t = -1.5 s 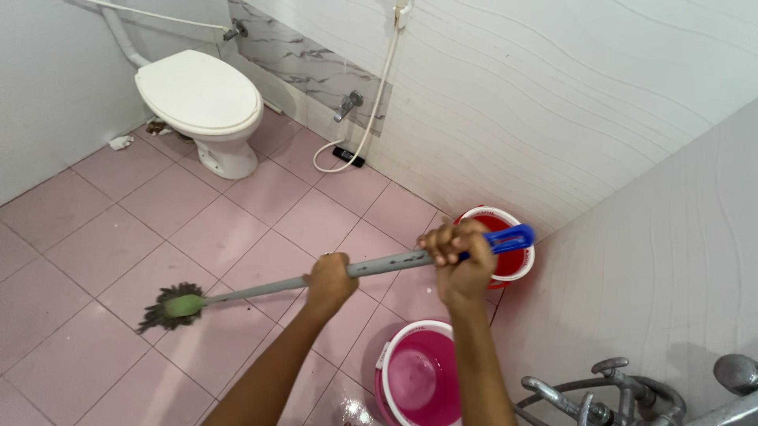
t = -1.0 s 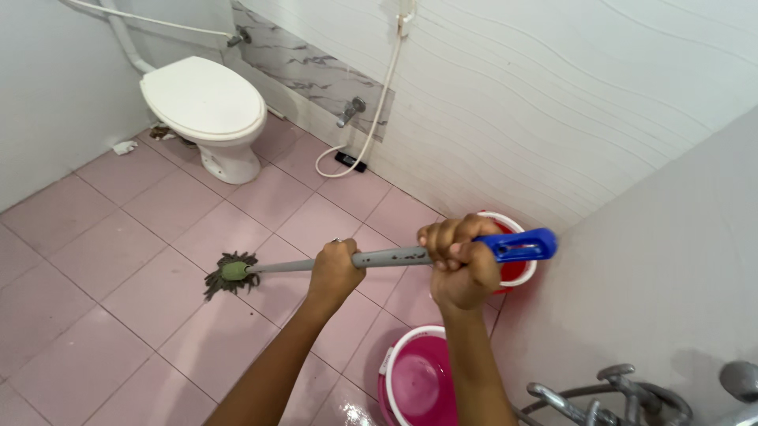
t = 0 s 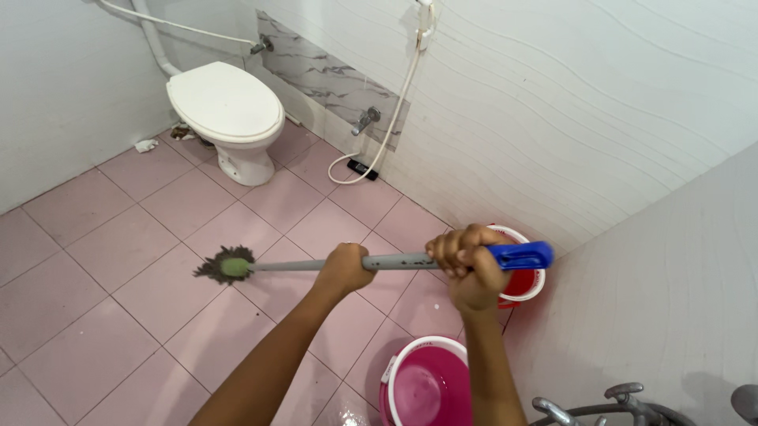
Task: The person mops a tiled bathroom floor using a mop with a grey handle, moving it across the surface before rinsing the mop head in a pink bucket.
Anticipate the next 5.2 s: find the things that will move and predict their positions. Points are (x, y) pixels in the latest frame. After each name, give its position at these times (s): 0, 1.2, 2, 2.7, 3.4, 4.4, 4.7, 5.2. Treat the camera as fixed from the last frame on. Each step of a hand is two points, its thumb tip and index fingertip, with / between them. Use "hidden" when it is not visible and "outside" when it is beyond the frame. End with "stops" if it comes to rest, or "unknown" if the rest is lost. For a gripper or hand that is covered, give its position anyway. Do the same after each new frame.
mop with grey handle, blue grip and green head: (313, 265) (171, 305) (250, 285) (184, 255) (214, 220) (346, 223) (342, 224) (299, 210)
left hand: (370, 267)/(364, 269) (233, 307)/(230, 305) (306, 272)/(299, 281) (243, 254)/(237, 260) (270, 221)/(267, 227) (390, 233)/(384, 237) (387, 234)/(381, 239) (336, 227)/(333, 227)
right hand: (466, 255)/(471, 263) (250, 336)/(263, 346) (373, 257)/(386, 267) (268, 232)/(284, 241) (313, 176)/(323, 188) (483, 204)/(488, 220) (477, 209)/(480, 224) (392, 211)/(400, 221)

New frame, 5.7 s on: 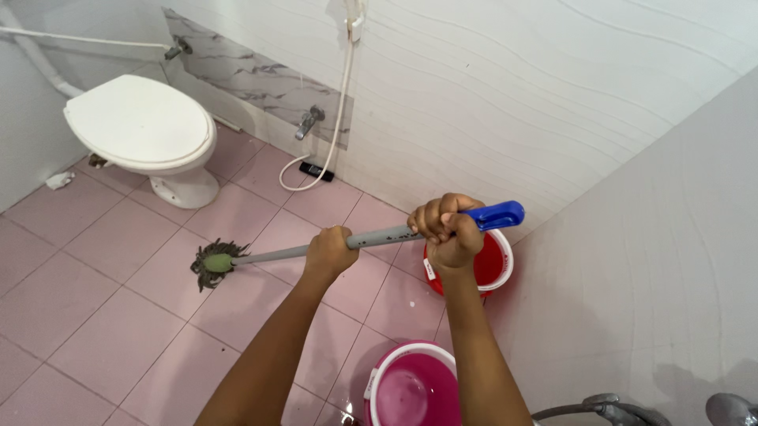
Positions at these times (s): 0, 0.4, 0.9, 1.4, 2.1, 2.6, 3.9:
mop with grey handle, blue grip and green head: (300, 251) (262, 270) (245, 258) (270, 263) (220, 258) (245, 262) (244, 269)
left hand: (352, 241)/(347, 248) (311, 269)/(306, 274) (302, 259)/(299, 262) (328, 258)/(323, 264) (272, 264)/(269, 264) (306, 250)/(299, 258) (302, 251)/(295, 258)
right hand: (444, 218)/(453, 231) (392, 262)/(400, 272) (375, 236)/(382, 249) (416, 235)/(429, 248) (316, 265)/(330, 277) (372, 227)/(384, 239) (372, 212)/(385, 221)

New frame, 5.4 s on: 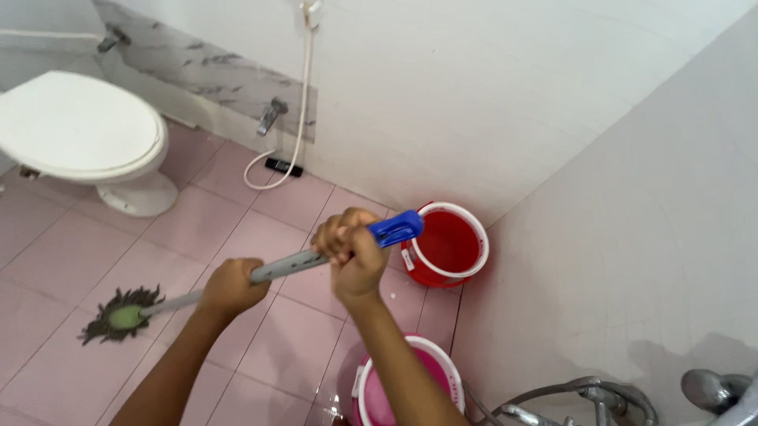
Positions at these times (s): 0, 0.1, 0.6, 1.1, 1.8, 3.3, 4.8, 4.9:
mop with grey handle, blue grip and green head: (198, 297) (201, 291) (153, 279) (227, 271) (182, 268) (204, 258) (187, 259) (190, 257)
left hand: (265, 276)/(257, 284) (266, 272)/(260, 279) (213, 266)/(213, 268) (298, 256)/(295, 259) (250, 264)/(243, 266) (278, 238)/(266, 246) (256, 247)/(252, 252) (254, 244)/(250, 249)
right hand: (346, 230)/(355, 248) (351, 229)/(361, 246) (292, 229)/(293, 248) (414, 194)/(422, 224) (329, 229)/(340, 253) (337, 196)/(348, 219) (309, 218)/(316, 239) (308, 213)/(311, 234)

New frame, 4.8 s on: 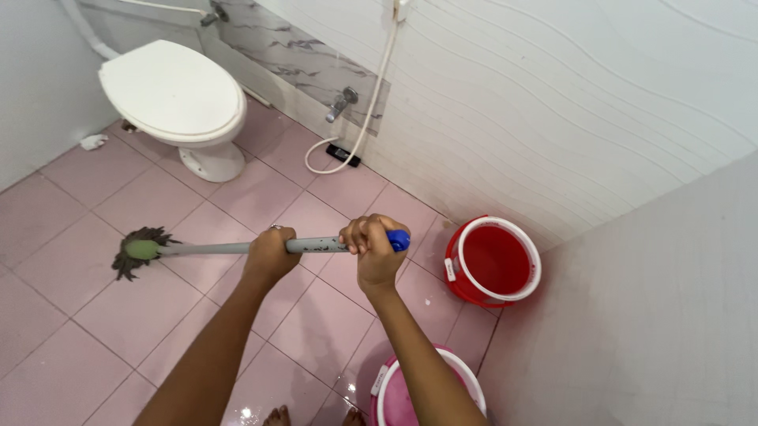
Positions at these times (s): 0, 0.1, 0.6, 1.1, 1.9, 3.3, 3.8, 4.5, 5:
mop with grey handle, blue grip and green head: (239, 248) (242, 247) (249, 259) (239, 264) (290, 251) (312, 231) (292, 229) (253, 262) (217, 241)
left hand: (298, 246)/(293, 250) (296, 242)/(292, 246) (312, 240)/(304, 248) (308, 245)/(296, 255) (356, 230)/(344, 245) (365, 242)/(356, 241) (347, 232)/(345, 233) (309, 260)/(305, 263) (278, 251)/(275, 250)
right hand: (367, 224)/(372, 246) (367, 219)/(368, 240) (391, 183)/(397, 212) (381, 225)/(389, 253) (451, 212)/(460, 240) (443, 246)/(449, 269) (423, 221)/(437, 240) (379, 255)/(388, 280) (317, 249)/(332, 273)

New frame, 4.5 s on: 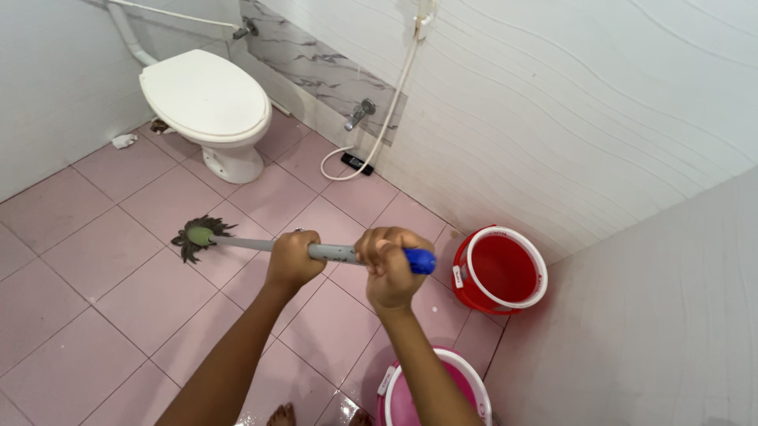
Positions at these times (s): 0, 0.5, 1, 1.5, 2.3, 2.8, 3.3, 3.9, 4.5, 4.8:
mop with grey handle, blue grip and green head: (267, 246) (233, 225) (268, 234) (240, 235) (262, 239) (258, 241) (234, 239) (256, 241) (241, 248) (239, 243)
left hand: (318, 252)/(314, 254) (287, 242)/(285, 241) (335, 229)/(327, 235) (302, 235)/(296, 238) (329, 224)/(319, 229) (326, 226)/(318, 231) (294, 239)/(288, 240) (320, 219)/(312, 223) (305, 236)/(299, 236) (291, 243)/(288, 243)
right hand: (386, 244)/(393, 269) (328, 236)/(340, 259) (412, 181)/(424, 205) (367, 203)/(376, 227) (405, 180)/(423, 205) (408, 186)/(417, 215) (356, 219)/(364, 240) (390, 166)/(402, 192) (373, 203)/(382, 225) (359, 225)/(364, 247)

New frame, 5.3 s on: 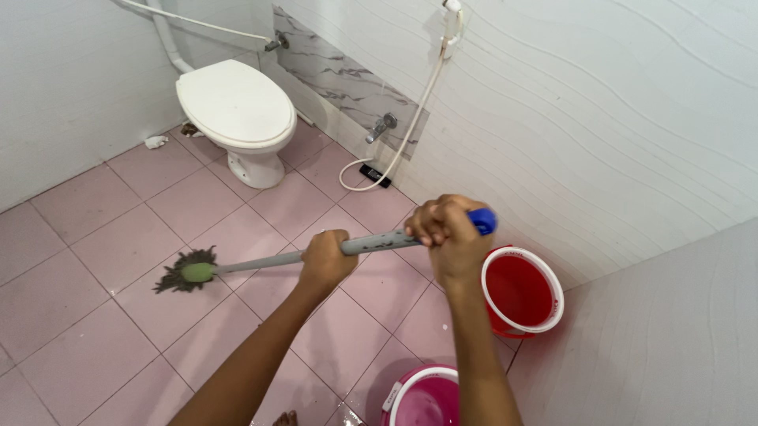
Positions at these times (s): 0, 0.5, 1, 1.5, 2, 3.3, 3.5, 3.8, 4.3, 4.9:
mop with grey handle, blue grip and green head: (289, 258) (285, 258) (252, 266) (299, 270) (312, 260) (327, 263) (303, 252) (252, 243) (249, 202) (256, 144)
left hand: (350, 245)/(346, 255) (340, 253)/(337, 258) (312, 264)/(298, 275) (354, 251)/(350, 268) (363, 251)/(356, 263) (375, 258)/(366, 265) (349, 254)/(342, 259) (304, 247)/(301, 248) (323, 201)/(314, 207) (315, 139)/(308, 145)
right hand: (438, 209)/(448, 236) (434, 218)/(438, 240) (374, 262)/(378, 283) (443, 238)/(453, 264) (440, 260)/(443, 286) (477, 237)/(485, 262) (435, 231)/(442, 252) (364, 226)/(370, 244) (374, 139)/(383, 160) (359, 53)/(369, 73)

